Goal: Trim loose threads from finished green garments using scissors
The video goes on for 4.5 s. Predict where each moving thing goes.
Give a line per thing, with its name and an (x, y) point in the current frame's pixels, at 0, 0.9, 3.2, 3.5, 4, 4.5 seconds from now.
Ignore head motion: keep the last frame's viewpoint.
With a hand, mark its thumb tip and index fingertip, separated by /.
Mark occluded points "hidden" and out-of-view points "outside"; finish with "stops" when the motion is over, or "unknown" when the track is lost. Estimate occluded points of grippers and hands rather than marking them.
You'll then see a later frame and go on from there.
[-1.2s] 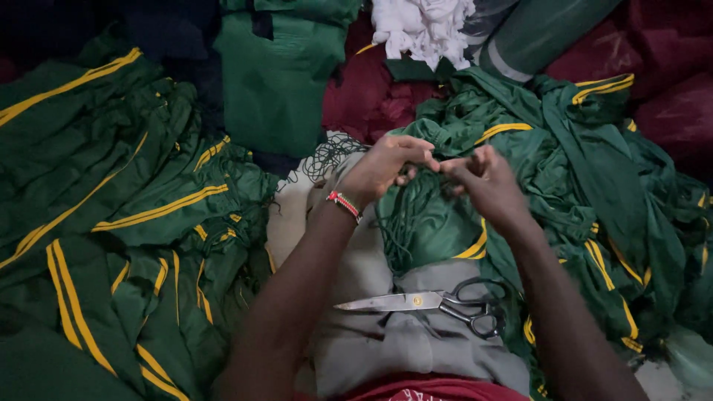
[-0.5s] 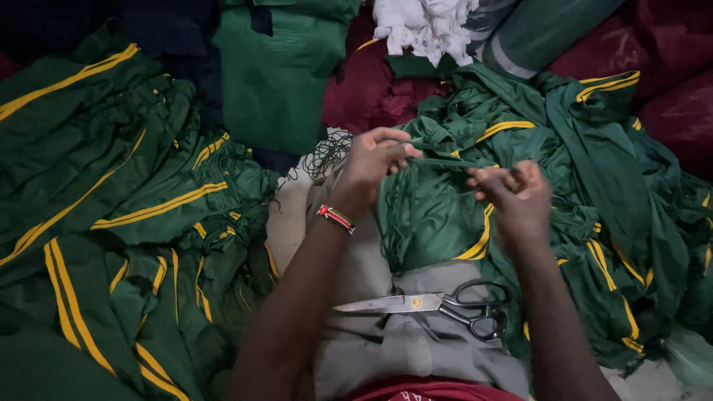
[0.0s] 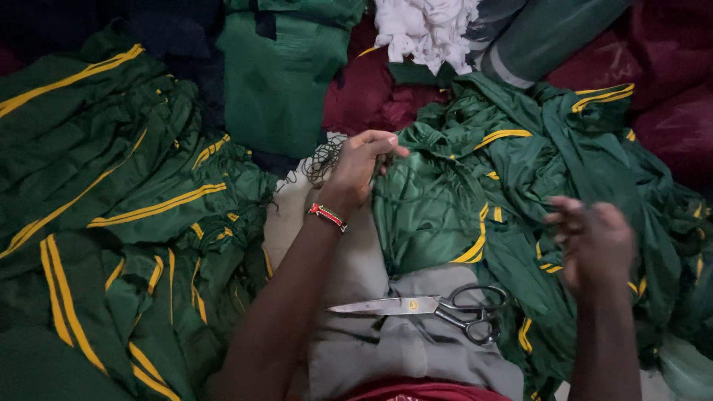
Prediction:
thin dark green cord: (429, 184) (415, 205) (365, 198) (384, 245) (431, 207) (397, 202)
green garment with yellow stripes: (432, 212) (432, 212) (432, 212) (432, 212) (443, 196) (439, 188)
left hand: (395, 143)/(397, 142) (421, 176)/(420, 147) (365, 122)/(362, 122) (411, 213)/(410, 220) (437, 175)/(438, 173) (309, 128)/(320, 137)
right hand: (565, 206)/(584, 222) (431, 178)/(467, 173) (687, 394)/(678, 386) (580, 308)/(584, 309) (494, 96)/(491, 108) (493, 156)/(522, 157)

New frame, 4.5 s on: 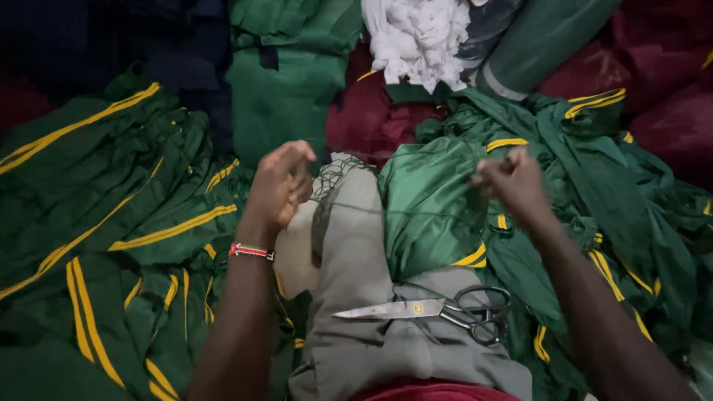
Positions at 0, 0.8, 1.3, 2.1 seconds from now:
large metal scissors with black handles: (422, 309) (423, 300) (426, 214) (417, 218)
thin dark green cord: (390, 212) (393, 215) (362, 208) (369, 192)
left hand: (304, 146)/(315, 154) (362, 172)/(372, 176) (350, 161)/(353, 170) (318, 161)/(325, 172)
right hand: (480, 165)/(508, 164) (476, 354)/(474, 300) (465, 239)/(454, 241) (428, 264)/(442, 233)

